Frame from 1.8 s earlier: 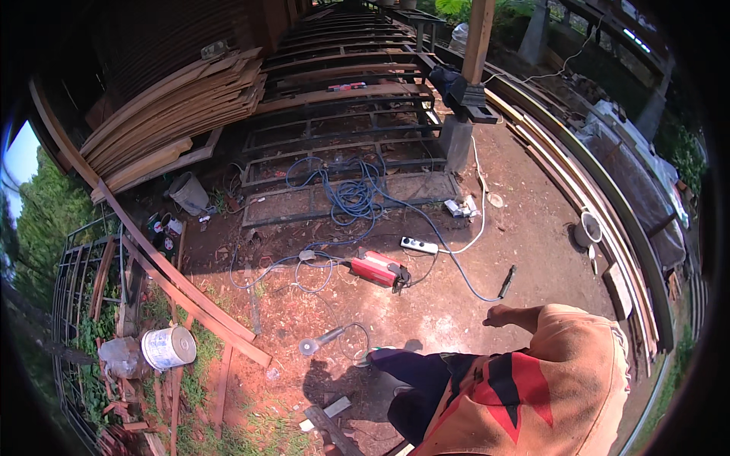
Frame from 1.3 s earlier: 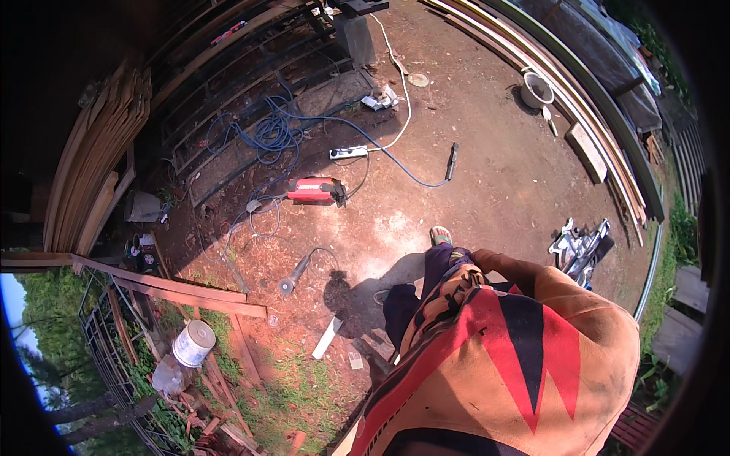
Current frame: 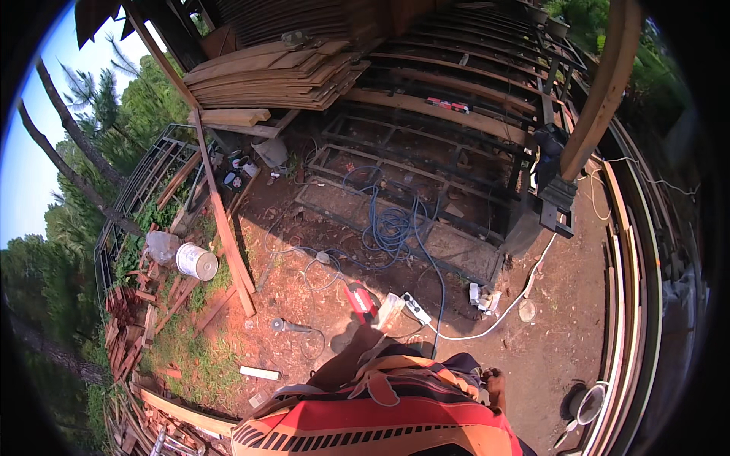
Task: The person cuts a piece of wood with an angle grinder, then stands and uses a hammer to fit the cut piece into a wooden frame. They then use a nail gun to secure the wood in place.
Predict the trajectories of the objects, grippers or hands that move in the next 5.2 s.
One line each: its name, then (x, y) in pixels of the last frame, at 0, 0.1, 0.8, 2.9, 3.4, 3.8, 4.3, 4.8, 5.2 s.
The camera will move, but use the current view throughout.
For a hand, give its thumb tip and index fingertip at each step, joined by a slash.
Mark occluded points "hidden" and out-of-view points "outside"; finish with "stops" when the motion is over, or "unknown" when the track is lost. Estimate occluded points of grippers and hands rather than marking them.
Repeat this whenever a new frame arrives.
rusty square metal tube: (387, 318) (388, 311) (388, 266) (431, 139) (411, 107) (384, 72) (374, 28) (384, 31) (391, 42)
wooden-handled hatchet: hidden hidden hidden hidden (380, 104) (432, 85) (460, 57) (474, 48) (470, 43)
left hand: (383, 335)/(370, 328) (384, 322)/(373, 317) (396, 255)/(390, 274) (436, 130)/(434, 142) (412, 106)/(407, 116) (390, 67)/(383, 80) (378, 25)/(379, 34) (387, 27)/(386, 35) (393, 37)/(394, 48)
right hand: (483, 378)/(483, 375) (487, 363)/(486, 362) (502, 260)/(503, 263) (385, 106)/(385, 106) (389, 106)/(390, 109) (440, 83)/(437, 87) (457, 56)/(459, 61) (467, 49)/(472, 52) (463, 46)/(465, 48)

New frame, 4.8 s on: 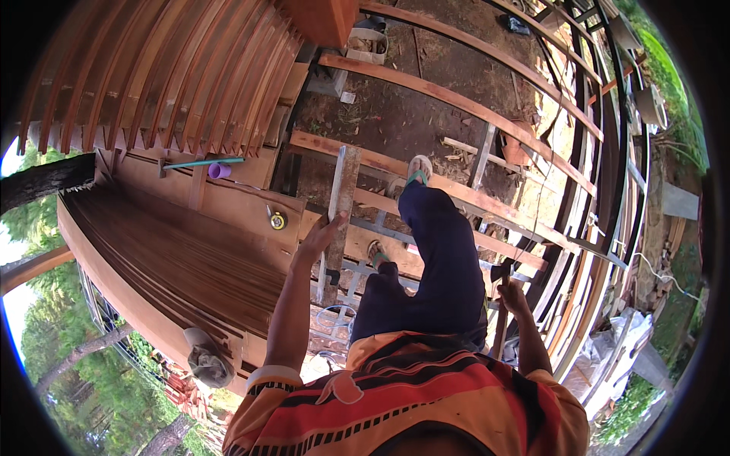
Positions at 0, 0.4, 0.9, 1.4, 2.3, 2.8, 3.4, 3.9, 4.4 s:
rusty square metal tube: (336, 225) (355, 235) (352, 286) (387, 327) (480, 394) (469, 414) (455, 414) (448, 416) (434, 408)
wooden-handled hatchet: (503, 306) (510, 274) outside (412, 102) (321, 291) (315, 342) (355, 405) (437, 409) (426, 412)
left hand: (344, 216)/(341, 224) (360, 224)/(361, 235) (364, 299)/(362, 303) (407, 326)/(408, 329) (463, 390)/(473, 391) (455, 412)/(465, 410) (447, 418)/(451, 408) (449, 422)/(441, 411) (433, 414)/(429, 403)
right hand: (496, 289)/(501, 293) (496, 254)/(498, 259) (505, 189)/(512, 192) (426, 108)/(438, 99) (325, 289)/(319, 277) (323, 343)/(317, 332) (360, 406)/(358, 401) (440, 411)/(434, 406) (427, 408)/(428, 403)

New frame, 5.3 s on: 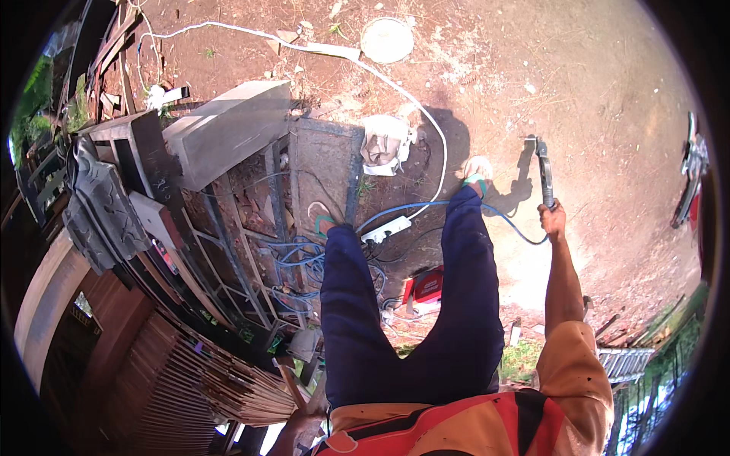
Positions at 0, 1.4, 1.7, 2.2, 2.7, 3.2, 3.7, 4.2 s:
rusty square metal tube: (316, 399) (273, 346) (247, 349) (196, 374) (179, 362) (163, 363) (151, 356) hidden
wooden-handled hatchet: (292, 384) (266, 351) (240, 350) (195, 372) (182, 360) (165, 358) (158, 353) hidden
black welding electrode holder with blue cable: (545, 173) (231, 223) (209, 225) (132, 268) (96, 282) (85, 291) (99, 250) (113, 229)
left hand: (373, 256)/(366, 250) (269, 347)/(274, 344) (248, 355)/(255, 350) (194, 379)/(202, 376) (174, 365)/(183, 362) (160, 367)/(166, 362) (145, 358)/(153, 356) (139, 330)/(146, 329)
right hand: (549, 198)/(544, 202) (226, 250)/(235, 250) (200, 248)/(207, 248) (127, 290)/(128, 294) (91, 303)/(94, 302) (81, 308)/(84, 306) (95, 257)/(100, 256) (116, 241)/(113, 230)

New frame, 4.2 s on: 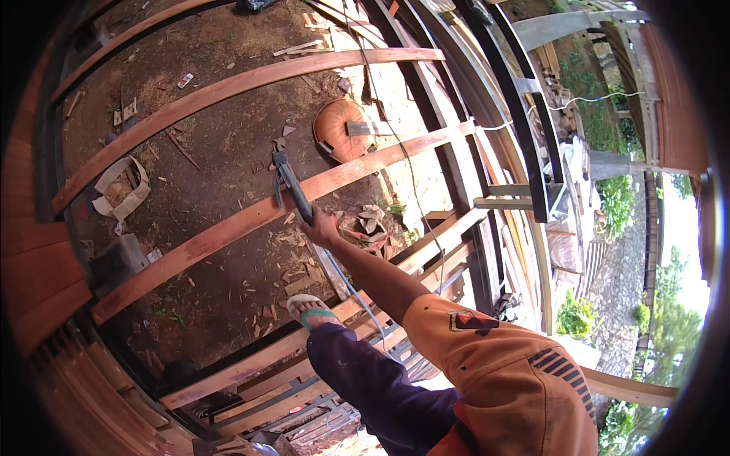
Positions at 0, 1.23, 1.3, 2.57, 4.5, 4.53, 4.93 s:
rusty square metal tube: hidden (176, 351) (170, 360) (233, 426) (185, 303) (185, 302) (180, 313)
wooden-handled hatchet: hidden (133, 338) (128, 342) hidden (155, 211) (156, 209) (165, 218)
black welding electrode holder with blue cable: (294, 188) (319, 157) (318, 153) (309, 166) hidden hidden hidden
left hand: (297, 444)/(271, 438) (199, 378)/(181, 359) (189, 384)/(179, 360) (253, 436)/(242, 414) (177, 293)/(187, 293) (177, 294)/(187, 293) (175, 305)/(187, 302)
right hand: (300, 222)/(313, 207) (313, 190)/(325, 179) (317, 186)/(319, 171) (314, 179)/(328, 163) (174, 230)/(171, 222) (175, 230)/(172, 221) (188, 235)/(188, 224)

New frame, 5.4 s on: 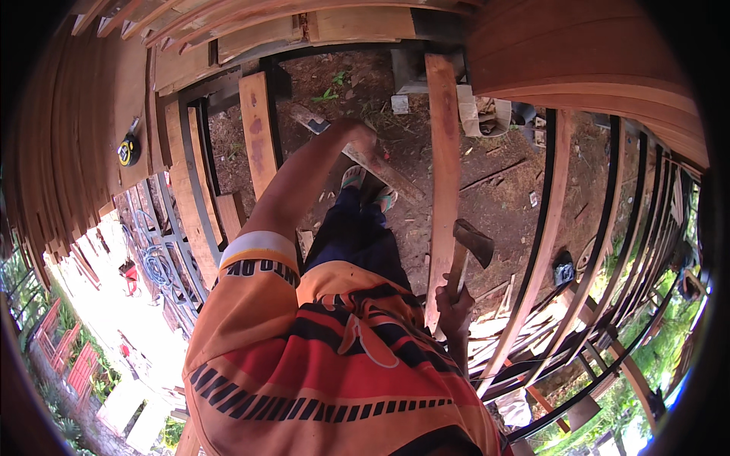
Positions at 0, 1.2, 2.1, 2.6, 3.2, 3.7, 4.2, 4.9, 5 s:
rusty square metal tube: (359, 154) (371, 112) (361, 103) (362, 105) (353, 108) (351, 106) (347, 112) (358, 105) (356, 106)
wooden-handled hatchet: (459, 271) (438, 261) (436, 255) (406, 241) (333, 192) (336, 187) (328, 190) (380, 189) (392, 168)
left hand: (376, 173)/(364, 154) (390, 114)/(367, 109) (386, 104)/(374, 100) (367, 119)/(358, 107) (364, 118)/(358, 102) (366, 117)/(359, 106) (363, 116)/(363, 101) (354, 117)/(349, 103) (354, 115)/(349, 102)
right hand: (439, 289)/(445, 278) (425, 286)/(432, 285) (427, 275)/(432, 275) (393, 253)/(400, 249) (308, 168)/(311, 168) (308, 160)/(311, 163) (309, 165)/(312, 168) (374, 170)/(378, 175) (379, 155)/(385, 160)

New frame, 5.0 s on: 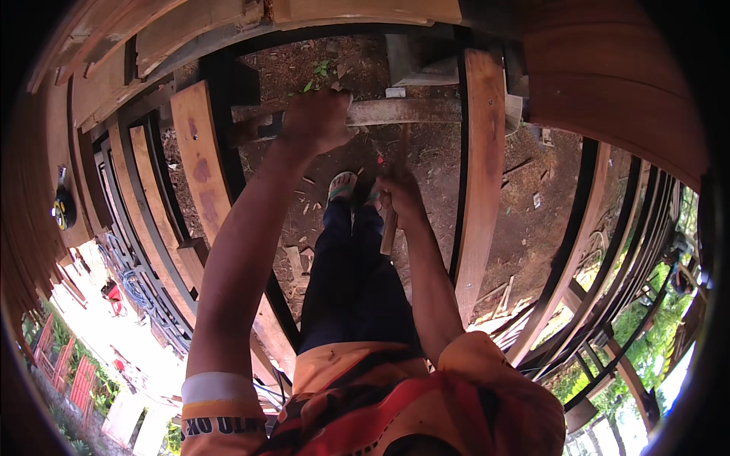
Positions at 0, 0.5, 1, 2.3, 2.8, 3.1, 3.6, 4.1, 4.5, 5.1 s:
wooden-handled hatchet: (395, 192) (398, 192) (391, 257) (413, 196) (381, 252) (378, 264) (373, 284) (367, 305) (345, 259) (305, 281)
left hand: (345, 128)/(338, 108) (352, 132)/(341, 110) (339, 135)/(314, 125) (293, 101)/(297, 99) (300, 95)/(318, 88) (335, 81)/(352, 78) (331, 77)/(346, 85) (331, 86)/(352, 92) (427, 127)/(400, 69) (386, 116)/(385, 103)
right hand: (378, 175)/(386, 181) (380, 183)/(389, 191) (392, 236)/(390, 243) (422, 164)/(413, 177) (372, 260)/(374, 260) (314, 218)/(314, 229) (268, 236)/(277, 252) (332, 282)/(337, 267) (349, 233)/(337, 238) (301, 221)/(297, 226)

